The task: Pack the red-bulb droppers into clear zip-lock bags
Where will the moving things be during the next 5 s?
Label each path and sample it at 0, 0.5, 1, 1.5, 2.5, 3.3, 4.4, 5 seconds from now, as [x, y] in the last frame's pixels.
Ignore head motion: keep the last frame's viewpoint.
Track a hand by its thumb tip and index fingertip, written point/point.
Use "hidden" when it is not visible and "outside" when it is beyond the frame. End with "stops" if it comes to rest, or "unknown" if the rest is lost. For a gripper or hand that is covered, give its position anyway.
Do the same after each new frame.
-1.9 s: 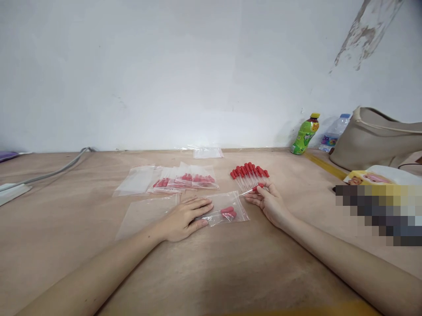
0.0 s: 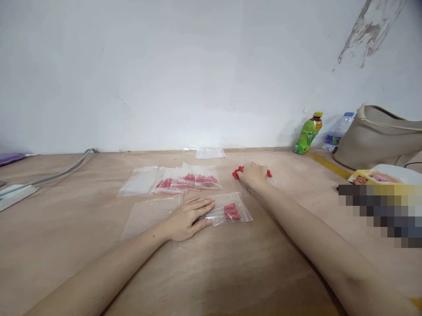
red-bulb dropper: hidden hidden hidden hidden hidden [253, 189] [228, 203] [222, 206]

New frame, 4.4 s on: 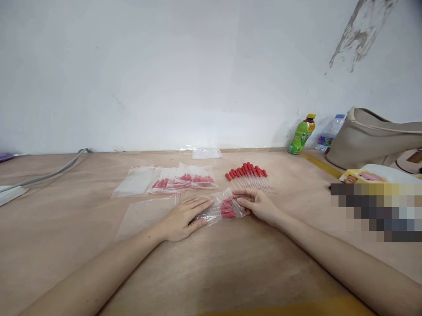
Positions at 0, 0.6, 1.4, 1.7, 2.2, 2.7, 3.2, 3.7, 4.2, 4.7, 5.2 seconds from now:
clear zip-lock bag: [218, 207] [220, 208] [220, 208] [220, 208] [218, 208] [218, 208] [220, 206] [239, 184] [205, 175] stops
clear zip-lock bag: [146, 217] [146, 217] [146, 217] [146, 217] [146, 217] [146, 217] [146, 217] [146, 217] [168, 214] [189, 211] [199, 209]
red-bulb dropper: hidden hidden [254, 181] [245, 189] [228, 200] [220, 201] hidden hidden hidden hidden hidden
red-bulb dropper: hidden hidden hidden hidden hidden hidden hidden hidden hidden [234, 177] [242, 191]
left hand: [206, 221]/[215, 202] [206, 221]/[216, 205] [206, 221]/[215, 205] [206, 221]/[215, 203] [206, 221]/[215, 201] [206, 221]/[215, 201] [206, 221]/[215, 204] [202, 217]/[208, 210] unknown
right hand: [236, 201]/[233, 195] [235, 185]/[236, 185] [254, 170]/[260, 167] [250, 181]/[254, 182] [235, 198]/[232, 196] [230, 198]/[229, 198] [233, 192]/[233, 196] [252, 175]/[248, 174] [215, 173]/[214, 171] [229, 177]/[233, 179] [240, 182]/[243, 178]

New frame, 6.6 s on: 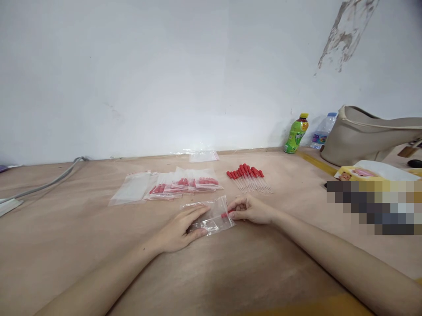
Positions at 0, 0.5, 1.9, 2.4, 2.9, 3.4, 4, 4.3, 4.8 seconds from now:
clear zip-lock bag: [211, 216] [211, 215] [219, 213] stops
red-bulb dropper: hidden hidden hidden [222, 183] [223, 180] [252, 186] [231, 211] [220, 215] [220, 217]
left hand: [204, 230]/[211, 208] [208, 228]/[215, 207] [207, 226]/[215, 216] [207, 225]/[215, 216] [207, 226]/[215, 216] [208, 226]/[215, 211] [207, 225]/[213, 205] [208, 225]/[214, 208] [207, 225]/[206, 222]
right hand: [230, 217]/[228, 216] [224, 212]/[231, 213] [232, 179]/[230, 178] [229, 178]/[233, 181] [219, 179]/[220, 179] [257, 175]/[259, 172] [243, 211]/[242, 207] [234, 211]/[236, 213] [235, 179]/[236, 178]

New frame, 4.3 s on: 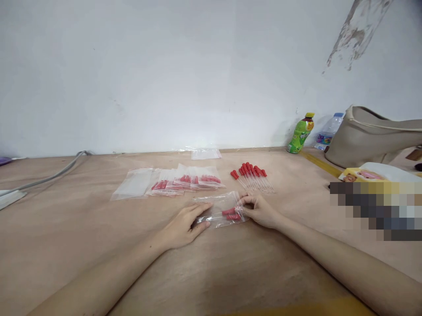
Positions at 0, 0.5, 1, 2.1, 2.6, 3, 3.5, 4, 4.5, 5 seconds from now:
red-bulb dropper: hidden hidden [235, 176] [226, 209] [221, 211] [221, 211] [221, 211] hidden hidden hidden
red-bulb dropper: hidden hidden hidden [237, 179] [237, 179] [233, 177] [252, 191] [230, 204] [221, 208] [220, 209]
left hand: [209, 222]/[215, 206] [208, 223]/[207, 219] [208, 223]/[209, 217] [209, 224]/[214, 208] [209, 223]/[213, 216] [209, 224]/[212, 219] [209, 224]/[212, 217] [209, 223]/[216, 207] stops
right hand: [236, 209]/[237, 212] [237, 178]/[238, 176] [237, 175]/[237, 171] [238, 207]/[236, 209] [239, 181]/[239, 180] [233, 172]/[235, 172] [256, 181]/[263, 181] [240, 203]/[240, 200] [234, 209]/[237, 208] [240, 222]/[237, 212]

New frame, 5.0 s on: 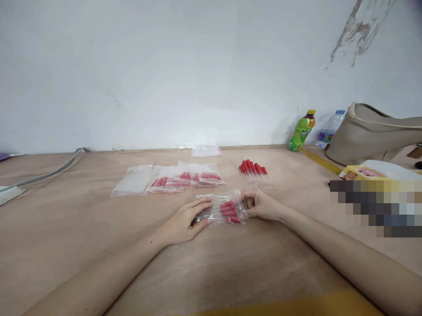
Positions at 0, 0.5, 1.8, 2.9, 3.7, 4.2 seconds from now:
red-bulb dropper: hidden [253, 174] [256, 186] [243, 195] [221, 204] hidden
right hand: [240, 219]/[237, 208] [248, 174]/[249, 175] [258, 178]/[264, 173] [250, 187]/[254, 187] [234, 200]/[233, 203] [239, 197]/[242, 200]

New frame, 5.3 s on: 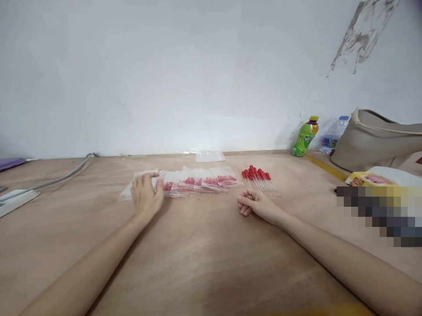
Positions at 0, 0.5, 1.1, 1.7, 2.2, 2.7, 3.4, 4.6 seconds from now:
clear zip-lock bag: [138, 185] [144, 184] [227, 223] [222, 222] [224, 219] stops
red-bulb dropper: hidden hidden hidden hidden hidden [251, 173] [257, 195] [234, 222]
left hand: [160, 181]/[158, 178] [140, 184]/[140, 189] [215, 233]/[225, 215] [211, 230]/[219, 217] [210, 228]/[218, 214] [210, 234]/[219, 214] [212, 233]/[219, 214] [213, 236]/[221, 215]
right hand: [236, 197]/[241, 200] [237, 199]/[240, 200] [239, 198]/[240, 202] [242, 226]/[233, 222] [248, 209]/[240, 195] [249, 166]/[250, 166] [264, 183]/[264, 186] [244, 228]/[244, 221]

